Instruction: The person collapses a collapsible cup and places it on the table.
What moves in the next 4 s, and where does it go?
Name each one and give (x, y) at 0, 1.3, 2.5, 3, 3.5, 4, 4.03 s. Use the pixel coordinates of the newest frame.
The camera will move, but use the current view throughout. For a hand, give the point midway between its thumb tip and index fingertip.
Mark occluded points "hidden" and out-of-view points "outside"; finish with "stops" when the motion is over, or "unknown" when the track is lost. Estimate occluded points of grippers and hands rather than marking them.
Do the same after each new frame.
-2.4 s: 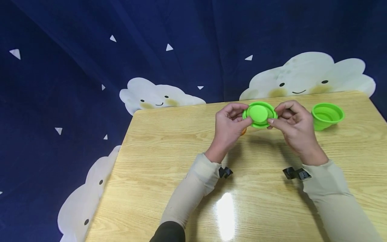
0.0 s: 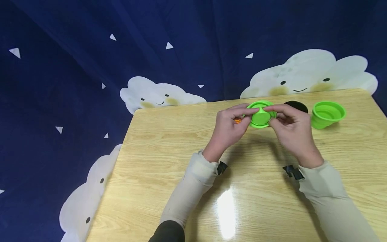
left hand: (255, 112) (252, 111) (249, 107) (251, 112) (250, 111) (254, 114) (254, 115)

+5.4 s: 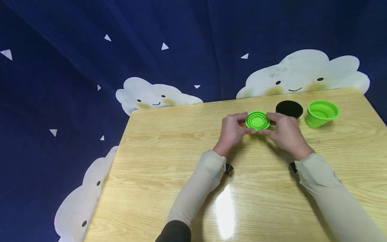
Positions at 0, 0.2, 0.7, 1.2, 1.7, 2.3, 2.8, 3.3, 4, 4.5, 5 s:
green collapsible cup: (258, 121) (259, 122) (262, 124) (263, 125) (264, 125) (267, 128) stops
black collapsible cup: (289, 110) (289, 110) (289, 110) (289, 110) (289, 110) (289, 110) (293, 111) (294, 110) (286, 115) (279, 119) (277, 118)
left hand: (254, 123) (255, 125) (257, 130) (257, 132) (262, 125) (278, 113) (286, 110) (285, 110) (273, 110) (267, 117) (265, 118)
right hand: (261, 126) (263, 128) (264, 130) (264, 133) (266, 132) (296, 119) (297, 114) (297, 112) (291, 111) (285, 115) (279, 120)

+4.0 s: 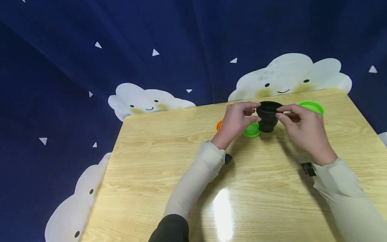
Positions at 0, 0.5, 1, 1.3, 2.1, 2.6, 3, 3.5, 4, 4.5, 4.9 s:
black collapsible cup: (268, 116) (261, 120) (260, 119) (260, 120) (260, 126) (268, 121) (263, 119) (256, 113) (257, 112) (258, 115) (260, 119)
left hand: (262, 112) (256, 118) (254, 120) (254, 120) (255, 116) (258, 125) (258, 127) (251, 118) (251, 120) (252, 124) (252, 126)
right hand: (278, 112) (273, 116) (267, 121) (268, 121) (268, 117) (274, 112) (271, 111) (271, 119) (269, 119) (269, 122) (277, 118)

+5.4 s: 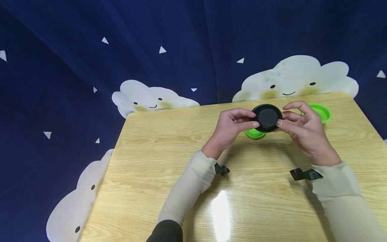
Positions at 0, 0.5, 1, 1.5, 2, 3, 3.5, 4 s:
left hand: (258, 121) (256, 120) (255, 118) (260, 114) (261, 114) (259, 112) (258, 110) (261, 113)

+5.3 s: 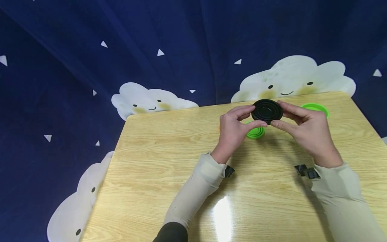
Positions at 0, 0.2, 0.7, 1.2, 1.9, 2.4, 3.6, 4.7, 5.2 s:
black collapsible cup: (267, 111) (269, 111) (280, 114) (286, 120) (289, 126) (289, 126) (285, 129) stops
green collapsible cup: (316, 110) (316, 110) (316, 110) (316, 110) (316, 110) (316, 110) (316, 110) (307, 114) (266, 119)
left hand: (262, 114) (263, 115) (271, 118) (277, 122) (280, 129) (280, 134) (308, 113) (297, 114) (258, 119)
right hand: (277, 114) (276, 114) (282, 117) (288, 123) (288, 130) (286, 133) (330, 118) (314, 115) (274, 120)

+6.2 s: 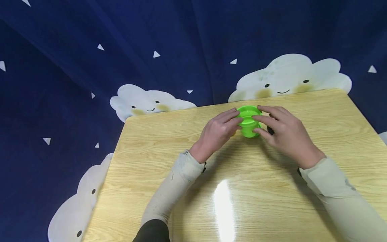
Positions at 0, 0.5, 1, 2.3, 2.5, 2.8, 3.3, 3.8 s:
green collapsible cup: (249, 121) (249, 123) (251, 131) (250, 120) (249, 114) (249, 112) (254, 117) (253, 114)
right hand: (253, 123) (259, 124) (261, 120) (264, 114) (263, 124) (261, 124) (262, 121) (267, 119)

